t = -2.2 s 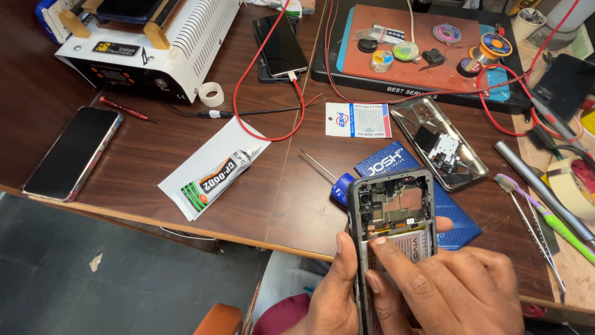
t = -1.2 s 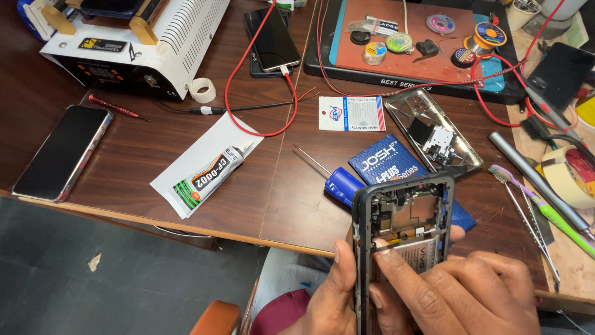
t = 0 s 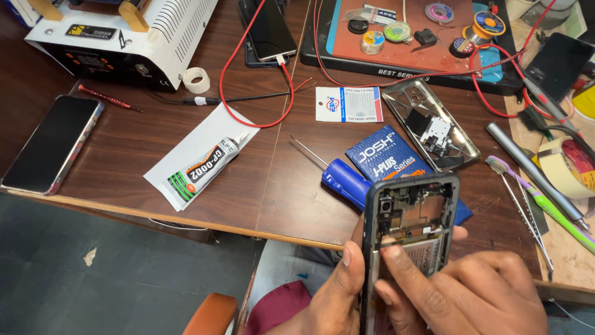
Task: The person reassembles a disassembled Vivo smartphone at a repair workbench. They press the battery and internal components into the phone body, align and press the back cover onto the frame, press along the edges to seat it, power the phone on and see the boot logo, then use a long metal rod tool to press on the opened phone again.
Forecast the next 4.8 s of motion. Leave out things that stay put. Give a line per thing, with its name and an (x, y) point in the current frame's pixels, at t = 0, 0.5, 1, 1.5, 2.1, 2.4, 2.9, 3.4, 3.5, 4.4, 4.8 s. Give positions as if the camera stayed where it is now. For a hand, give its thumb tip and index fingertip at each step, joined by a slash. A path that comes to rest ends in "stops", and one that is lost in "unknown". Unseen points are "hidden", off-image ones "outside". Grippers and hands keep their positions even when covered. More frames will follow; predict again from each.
Vivo smartphone with open back: (407, 256) (418, 258) (401, 256) (403, 263) (366, 243) (346, 231) (332, 224) (342, 236) (343, 236) (388, 255) (408, 270)
black motherboard cover plate: (430, 130) (430, 130) (430, 130) (430, 130) (430, 130) (428, 130) (486, 79) (491, 114) (492, 115) (471, 128) (485, 136)
left hand: (336, 239)/(422, 203) (340, 254)/(421, 209) (343, 220)/(422, 206) (344, 224)/(433, 215) (308, 211)/(390, 194) (286, 199)/(385, 197) (268, 194)/(366, 182) (279, 204)/(368, 184) (281, 205)/(371, 186) (320, 221)/(417, 212) (337, 245)/(438, 227)
right hand: (388, 287)/(396, 248) (402, 311)/(403, 261) (391, 286)/(396, 247) (460, 216)/(460, 187) (448, 143)/(453, 115) (427, 151)/(441, 119) (504, 80)/(506, 72) (535, 93)/(512, 94) (523, 97)/(509, 96) (532, 122)/(517, 109) (552, 123)/(538, 109)

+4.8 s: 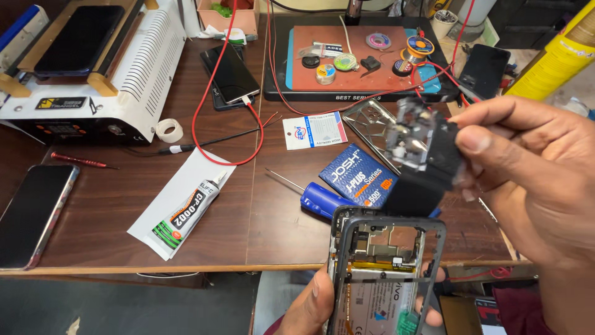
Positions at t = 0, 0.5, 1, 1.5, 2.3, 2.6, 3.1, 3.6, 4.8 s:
Vivo smartphone with open back: (383, 284) (383, 284) (379, 276) (377, 275) (387, 287) (395, 288) (397, 289) (397, 288) (402, 291)
black motherboard cover plate: (423, 154) (390, 196) (388, 216) (374, 228) (387, 239) (397, 238) (398, 238) (403, 238) (404, 245)
left hand: (315, 274)/(406, 237) (314, 263)/(403, 231) (308, 251)/(398, 231) (316, 238)/(405, 237) (329, 257)/(400, 247) (334, 262)/(397, 250) (334, 262)/(399, 249) (336, 261)/(406, 252) (339, 254)/(426, 246)
right hand: (473, 135)/(461, 124) (434, 183)/(427, 171) (429, 191)/(420, 184) (432, 207)/(427, 181) (384, 272)/(411, 237) (384, 258)/(398, 227) (392, 266)/(406, 219) (397, 263)/(416, 220) (440, 234)/(437, 210)

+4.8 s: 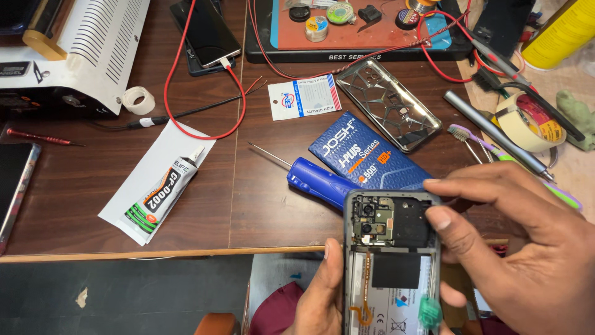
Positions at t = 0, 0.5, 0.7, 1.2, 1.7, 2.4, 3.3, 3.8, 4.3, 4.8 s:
Vivo smartphone with open back: (392, 274) (397, 277) (402, 278) (401, 277) (395, 278) (352, 248) (362, 253) (350, 246) stops
black motherboard cover plate: (395, 226) (400, 229) (405, 228) (403, 226) (398, 227) (335, 195) (349, 202) (334, 198) (334, 199) (329, 194)
left hand: (324, 235)/(421, 225) (357, 256)/(421, 228) (371, 255)/(421, 212) (371, 254)/(404, 204) (362, 249)/(397, 211) (310, 233)/(327, 191) (322, 238)/(337, 196) (313, 231)/(332, 191) stops
right hand: (438, 212)/(435, 185) (446, 204)/(424, 208) (450, 202)/(425, 207) (452, 233)/(429, 219) (445, 234)/(423, 222) (413, 266)/(398, 255) (408, 240)/(387, 240) (395, 235)/(378, 239) (387, 230)/(373, 241) (393, 241)/(375, 241)

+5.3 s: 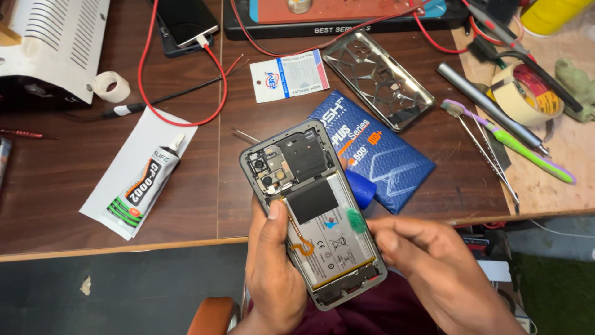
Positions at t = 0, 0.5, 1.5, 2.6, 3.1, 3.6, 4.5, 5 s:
Vivo smartphone with open back: (313, 214) (306, 198) (311, 184) (340, 187) (357, 184) (364, 182) (440, 171) (445, 159)
black motherboard cover plate: (293, 164) (284, 145) (289, 133) (320, 150) (331, 134) (336, 130) hidden hidden
left hand: (273, 207)/(293, 171) (256, 179)/(332, 150) (262, 179)/(331, 142) (288, 144)/(367, 136) (285, 137)/(378, 138) (274, 138)/(382, 135) (344, 197)/(384, 206) (435, 178)/(437, 126)
right hand: (382, 244)/(358, 239) (386, 248)/(360, 242) (367, 268)/(349, 261) (368, 250)/(388, 212) (387, 239)/(383, 237) (398, 238)/(387, 248) (445, 180)/(463, 150) (445, 167)/(464, 137)

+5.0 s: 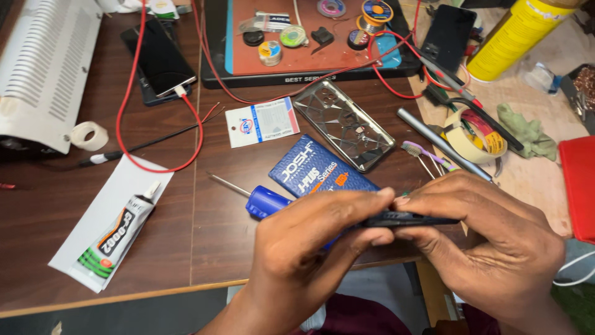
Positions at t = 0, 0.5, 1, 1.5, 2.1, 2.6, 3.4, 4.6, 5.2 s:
Vivo smartphone with open back: (395, 219) (402, 202) (401, 193) (403, 183) (412, 163) (407, 147) (394, 166) (389, 182) (380, 177)
left hand: (386, 239)/(382, 195) (386, 228)/(391, 195) (395, 214)/(386, 181) (390, 189)/(393, 162) (392, 168)/(402, 140) (389, 155)/(396, 131) (355, 180)/(361, 153) (367, 189)/(365, 167) (362, 185)/(361, 166)
right hand: (399, 222)/(413, 195) (409, 220)/(415, 192) (409, 217)/(419, 187) (411, 198)/(420, 174) (412, 178)/(421, 153) (408, 159)/(414, 143) (411, 179)/(415, 155) (408, 193)/(409, 176) (391, 189)/(390, 167)

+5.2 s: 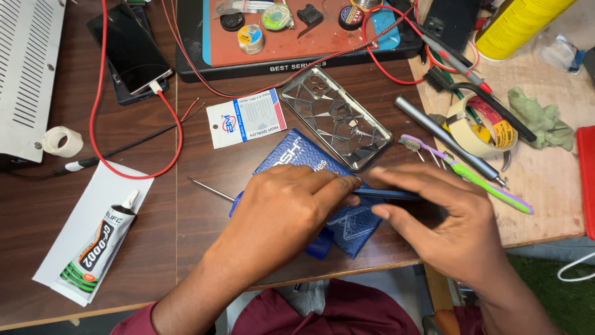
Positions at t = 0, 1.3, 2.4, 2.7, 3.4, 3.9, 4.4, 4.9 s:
Vivo smartphone with open back: (372, 195) (325, 190) (374, 204) (389, 206) (379, 222) (366, 220) (363, 217) (358, 204)
left hand: (351, 206)/(350, 183) (299, 203)/(297, 176) (342, 250)/(336, 193) (352, 246)/(359, 205) (379, 247)/(370, 210) (363, 239)/(361, 200) (355, 234)/(354, 198) (316, 174)/(328, 140)
right hand: (385, 205)/(383, 181) (352, 204)/(348, 177) (410, 213)/(417, 195) (407, 221)/(409, 192) (405, 234)/(404, 218) (438, 187)/(471, 174) (406, 211)/(421, 168) (392, 242)/(389, 218)

